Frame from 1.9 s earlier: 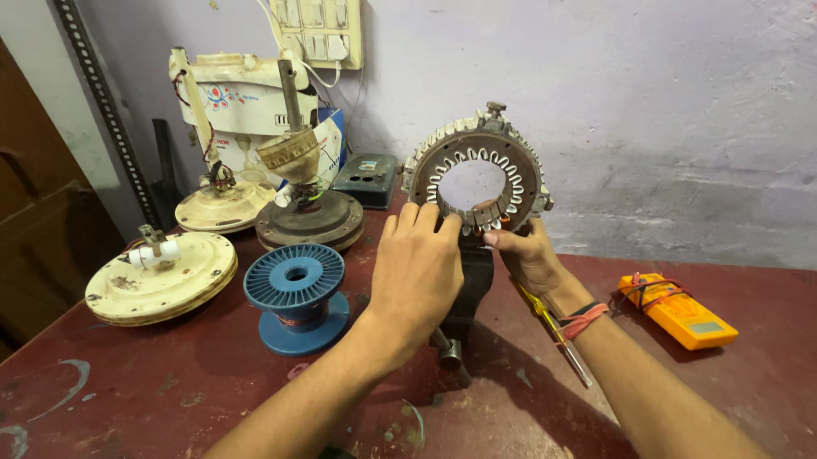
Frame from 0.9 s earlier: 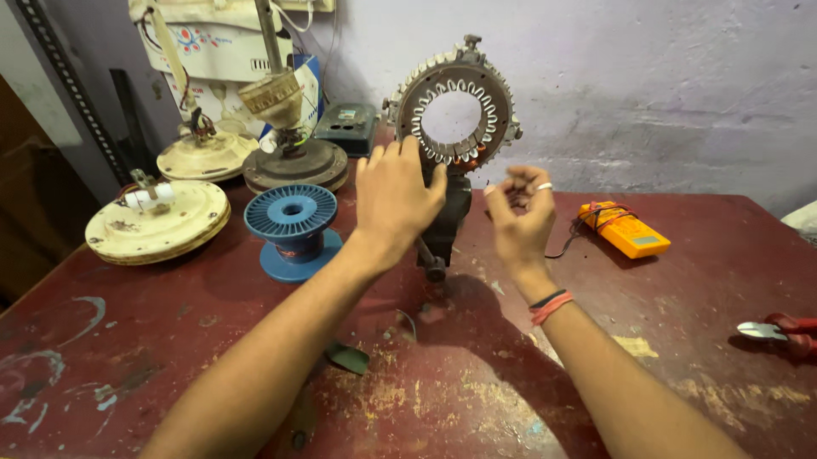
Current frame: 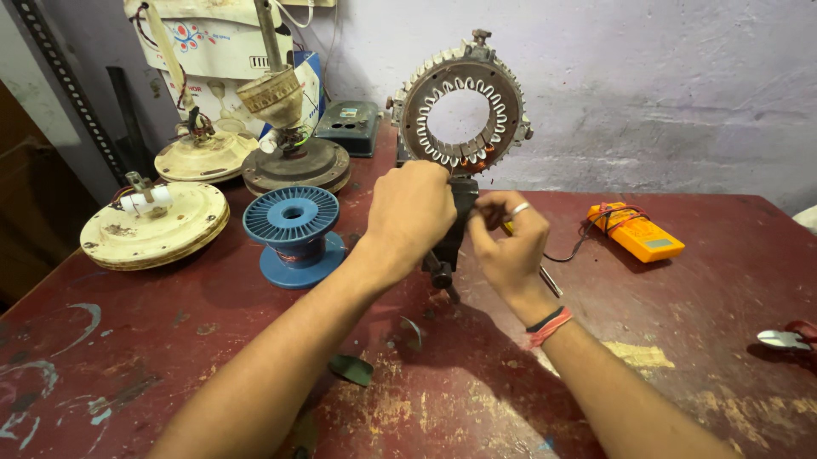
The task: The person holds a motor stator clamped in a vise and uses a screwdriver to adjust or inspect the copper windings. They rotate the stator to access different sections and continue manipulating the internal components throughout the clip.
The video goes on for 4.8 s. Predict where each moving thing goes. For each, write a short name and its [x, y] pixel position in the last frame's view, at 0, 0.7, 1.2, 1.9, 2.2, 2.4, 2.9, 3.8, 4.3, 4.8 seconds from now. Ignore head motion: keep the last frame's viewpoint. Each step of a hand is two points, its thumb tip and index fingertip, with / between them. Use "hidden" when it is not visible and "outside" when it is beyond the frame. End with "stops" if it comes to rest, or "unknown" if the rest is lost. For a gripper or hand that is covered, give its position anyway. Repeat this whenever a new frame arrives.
thin copper wire: hidden hidden hidden hidden [449, 171] [448, 174] [444, 194] [449, 191] [451, 189] [441, 257]
left hand: [442, 188]/[437, 195] [437, 198]/[432, 201] [437, 213]/[433, 214] [436, 223]/[432, 222] [435, 221]/[429, 221] [431, 226]/[425, 223] [431, 267]/[424, 258] [455, 188]/[438, 187] [444, 210]/[449, 199] [415, 325]/[421, 313]
right hand: [473, 206]/[477, 202] [530, 99]/[471, 101] [549, 115]/[470, 120] [469, 165]/[460, 141] [470, 166]/[460, 136] [469, 166]/[458, 141] [466, 166]/[457, 139] [473, 184]/[462, 153] [473, 212]/[458, 185] [470, 221]/[460, 189]

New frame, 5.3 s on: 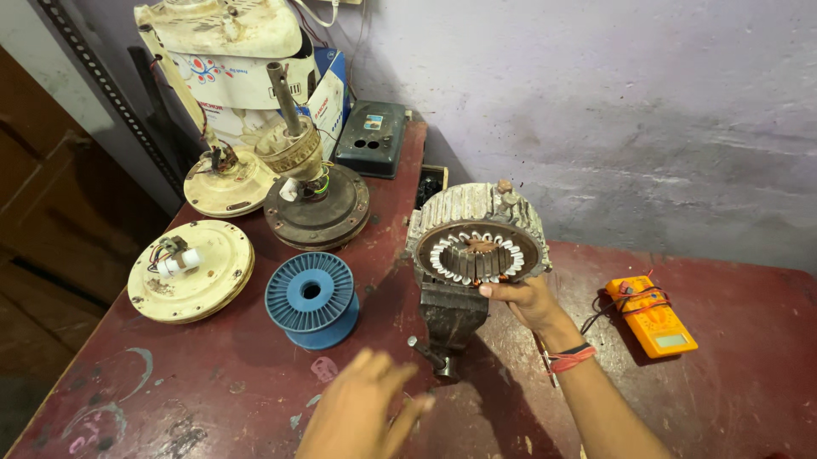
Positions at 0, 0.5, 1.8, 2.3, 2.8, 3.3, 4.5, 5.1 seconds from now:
thin copper wire: hidden hidden hidden [436, 360] [447, 339] [461, 311] [466, 298] [458, 301]
left hand: [414, 411]/[402, 377] [457, 308]/[456, 311] [468, 298]/[457, 304] [412, 414]/[418, 396] outside/[395, 426] [428, 339]/[439, 318] [455, 315]/[456, 300] [446, 297]/[447, 295]
right hand: [484, 292]/[478, 251] [483, 291]/[473, 248] [486, 288]/[475, 247] [487, 293]/[479, 252] [488, 295]/[476, 252] [501, 333]/[503, 325] [475, 296]/[476, 286] [474, 335]/[479, 322]

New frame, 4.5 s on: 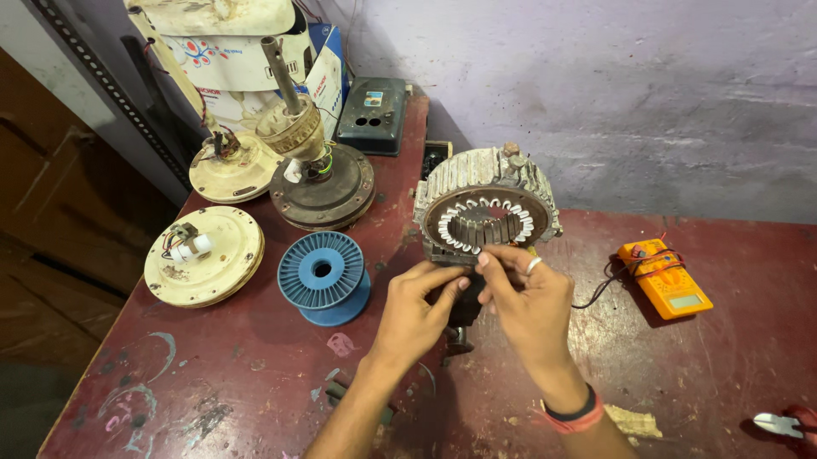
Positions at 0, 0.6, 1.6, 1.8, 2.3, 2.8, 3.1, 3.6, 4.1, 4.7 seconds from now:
left hand: [463, 281]/[464, 266] [453, 265]/[454, 263] [450, 248]/[445, 260] [451, 247]/[450, 260] [452, 245]/[452, 264] [454, 243]/[462, 275] [455, 240]/[468, 269] [460, 256]/[460, 295] [489, 241]/[500, 278] [490, 230]/[500, 260]
right hand: [483, 261]/[483, 252] [482, 301]/[487, 288] [475, 249]/[483, 239] [568, 239]/[560, 247] [541, 145]/[485, 169] [521, 151]/[495, 170] [516, 170]/[496, 183] [517, 175]/[499, 185] [518, 170]/[501, 184] [514, 138]/[487, 175]

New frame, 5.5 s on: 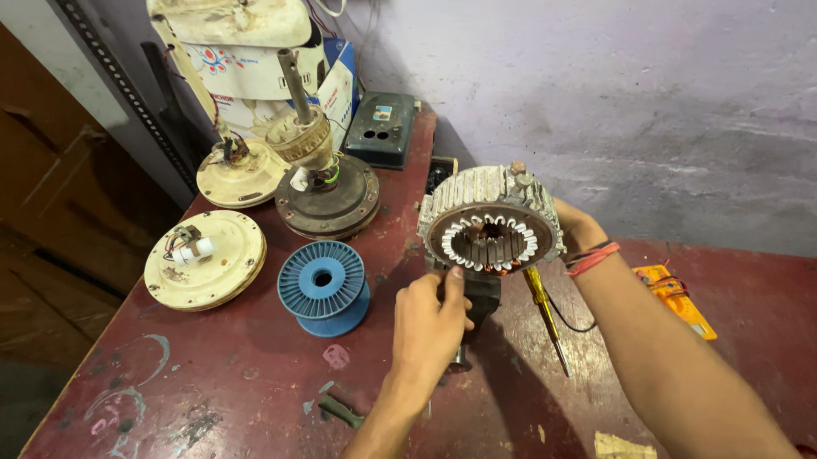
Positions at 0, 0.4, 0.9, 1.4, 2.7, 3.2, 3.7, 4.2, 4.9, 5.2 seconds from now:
thin copper wire: hidden hidden [477, 277] [473, 291] [458, 297] [464, 285] [466, 264] [469, 263] [473, 279] hidden
left hand: [458, 267]/[460, 294] [459, 268]/[464, 290] [474, 288]/[467, 296] [465, 324]/[464, 307] [459, 271]/[445, 207] [456, 270]/[444, 219] [455, 272]/[456, 225] [452, 274]/[443, 230] [458, 270]/[455, 233] [458, 273]/[456, 237]
right hand: [515, 173]/[485, 193] [503, 207]/[484, 198] [512, 200]/[486, 204] [509, 215]/[489, 209] [463, 313]/[478, 306] [454, 298]/[462, 292] [469, 275]/[475, 263] [472, 277]/[475, 268] [470, 294]/[476, 287] [463, 295]/[473, 278]

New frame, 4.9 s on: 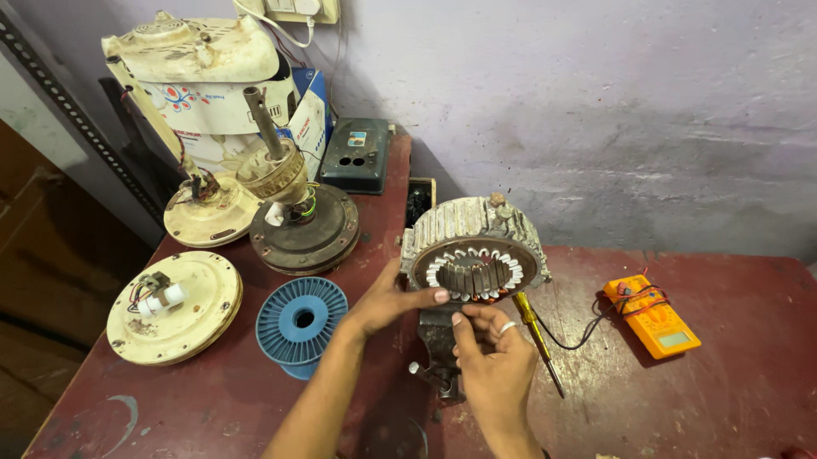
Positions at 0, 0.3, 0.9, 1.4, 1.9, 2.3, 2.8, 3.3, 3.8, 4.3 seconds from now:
thin copper wire: [460, 305] hidden hidden hidden [456, 340] [445, 336] [444, 328] [452, 305] [451, 332] [442, 363]
right hand: [458, 320]/[463, 312] [451, 322]/[460, 305] [444, 317]/[454, 297] [448, 323]/[456, 309] [438, 410]/[453, 412] [532, 306]/[563, 290] [443, 338]/[460, 324] [453, 317]/[459, 302] [456, 356]/[458, 343] [430, 434]/[434, 425]

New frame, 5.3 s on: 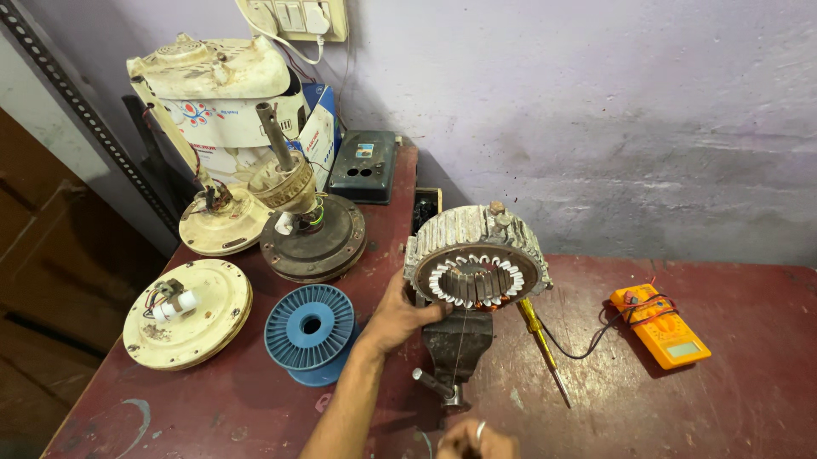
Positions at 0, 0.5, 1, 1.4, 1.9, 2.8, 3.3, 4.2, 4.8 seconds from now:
thin copper wire: [458, 356] [459, 346] [459, 333] [460, 319] [466, 313] [460, 304] hidden hidden hidden
left hand: [448, 310]/[434, 263] [445, 316]/[427, 256] [439, 373]/[471, 353] [462, 351]/[465, 335] [451, 328]/[443, 313] [447, 302]/[442, 303] [447, 298]/[438, 304] [453, 302]/[441, 309] [466, 319]/[456, 339]

